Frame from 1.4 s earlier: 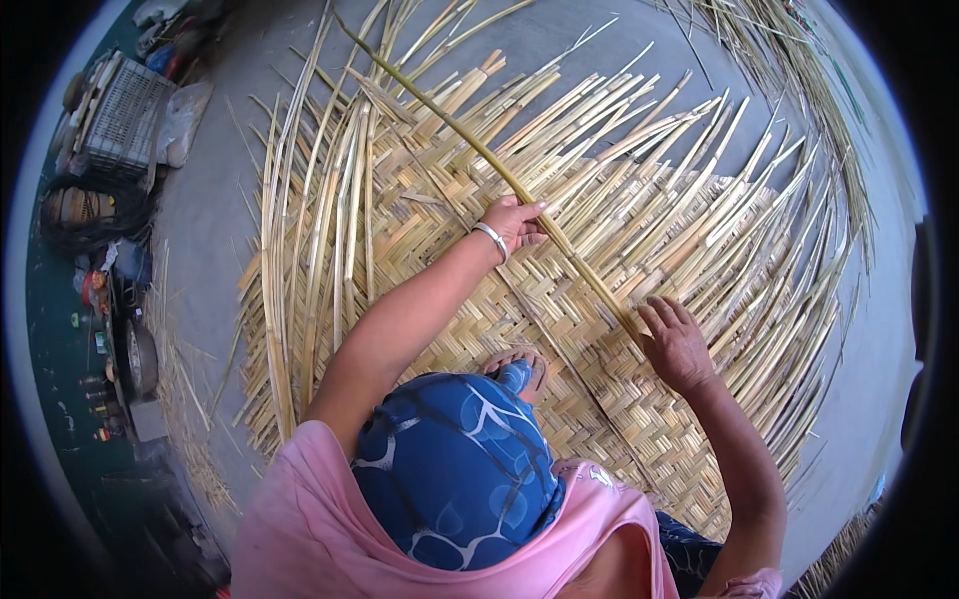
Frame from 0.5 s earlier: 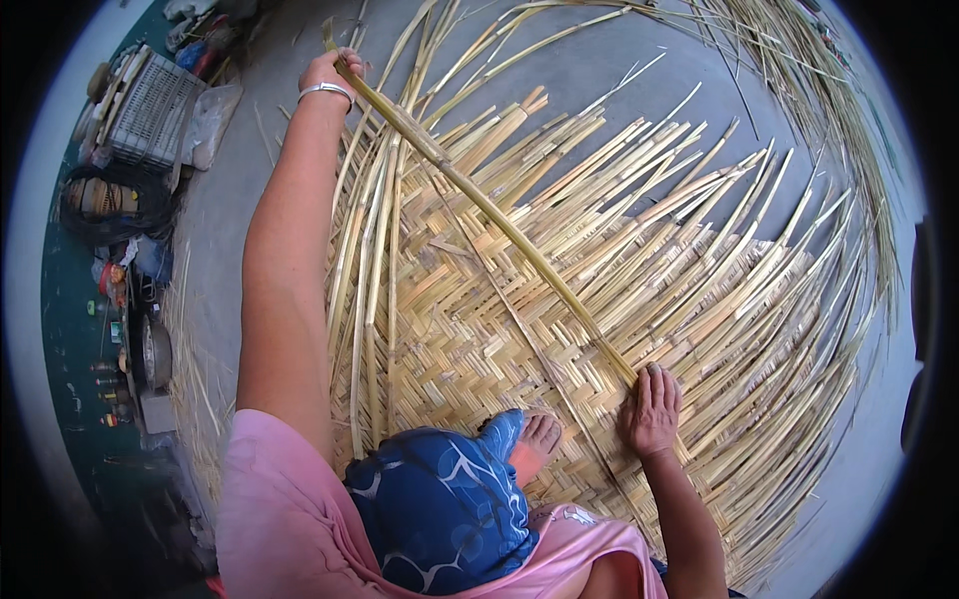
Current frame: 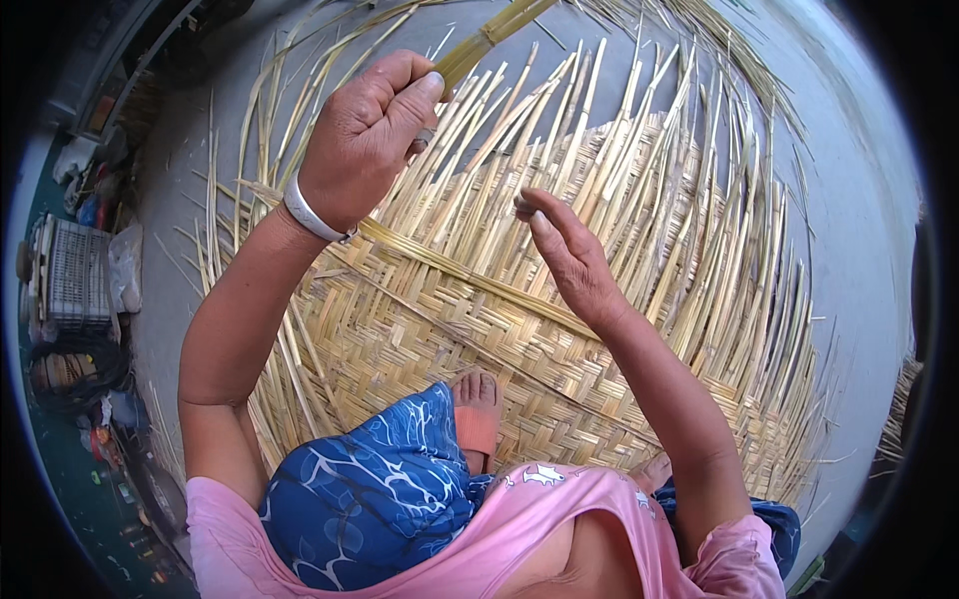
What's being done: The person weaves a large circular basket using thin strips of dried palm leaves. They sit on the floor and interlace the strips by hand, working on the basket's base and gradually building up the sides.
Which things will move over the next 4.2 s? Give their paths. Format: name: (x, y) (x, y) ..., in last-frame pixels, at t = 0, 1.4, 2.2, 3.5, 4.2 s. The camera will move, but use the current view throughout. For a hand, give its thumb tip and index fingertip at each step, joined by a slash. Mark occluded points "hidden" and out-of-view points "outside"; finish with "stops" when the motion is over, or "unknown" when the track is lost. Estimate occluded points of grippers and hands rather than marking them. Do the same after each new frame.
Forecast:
long yellow-green palm strip: (450, 67) (715, 232) (517, 315) (609, 254) (652, 271)
left hand: (433, 81)/(446, 91) (615, 164)/(629, 185) (481, 58)/(487, 69) (575, 255)/(561, 234) (575, 266)/(570, 257)
right hand: (545, 223)/(532, 197) (673, 207)/(652, 167) (726, 222)/(687, 184) (621, 315)/(629, 317) (634, 318)/(643, 306)

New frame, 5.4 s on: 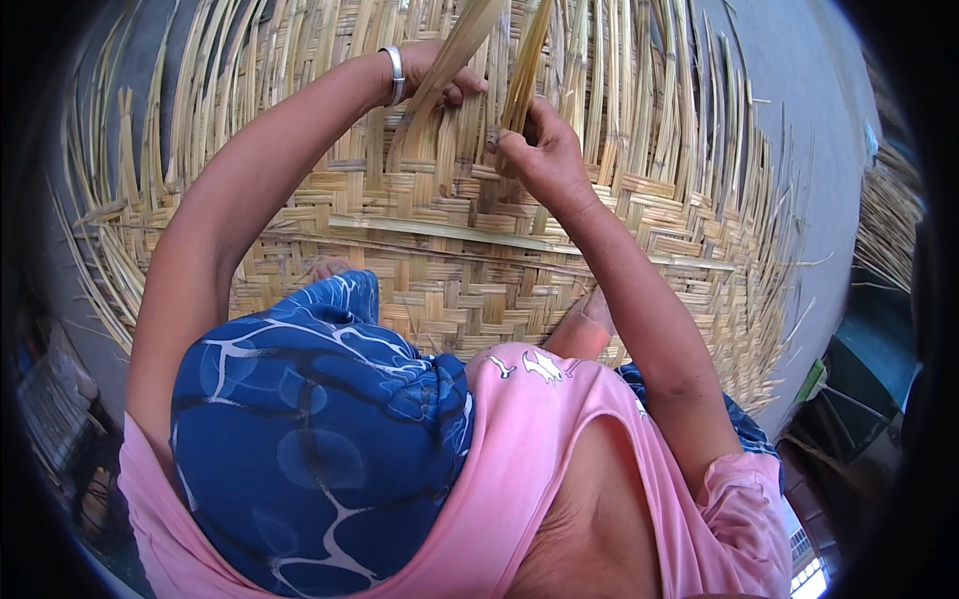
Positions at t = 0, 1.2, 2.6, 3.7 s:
long yellow-green palm strip: (527, 63) (497, 75) (284, 154) (361, 72)
bunch of pale dried palm strips: (454, 52) (444, 55) (420, 82) (420, 82)
left hand: (491, 84)/(469, 80) (462, 101)/(490, 82) (247, 152)/(252, 150) (351, 94)/(339, 91)
right hand: (505, 134)/(506, 116) (480, 126)/(473, 98) (476, 129)/(499, 94) (367, 143)/(380, 139)

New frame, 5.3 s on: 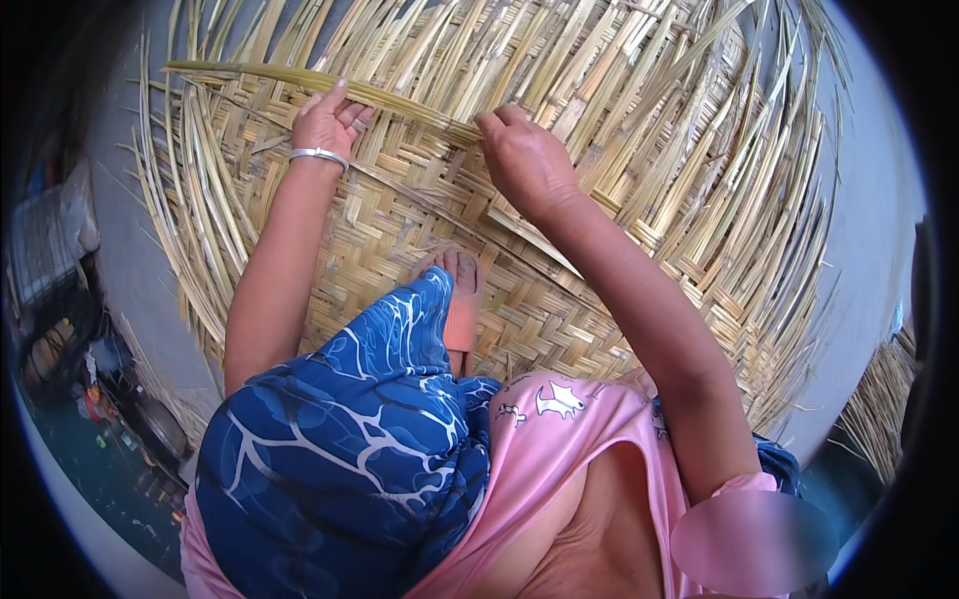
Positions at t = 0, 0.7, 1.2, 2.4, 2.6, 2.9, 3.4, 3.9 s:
long yellow-green palm strip: (375, 97) (471, 55) (472, 57) (525, 60) (527, 56) (525, 55) (507, 56) (408, 43)
left hand: (351, 85)/(351, 88) (411, 53)/(409, 45) (401, 65)/(385, 62) (474, 60)/(471, 63) (467, 57)/(474, 64) (480, 63)/(477, 73) (472, 74)/(485, 77) (401, 43)/(419, 35)
right hand: (504, 149)/(500, 145) (473, 126)/(486, 126) (473, 132)/(488, 132) (484, 130)/(494, 129) (484, 125)/(492, 123) (483, 123)/(491, 119) (476, 126)/(488, 113) (482, 127)/(483, 104)

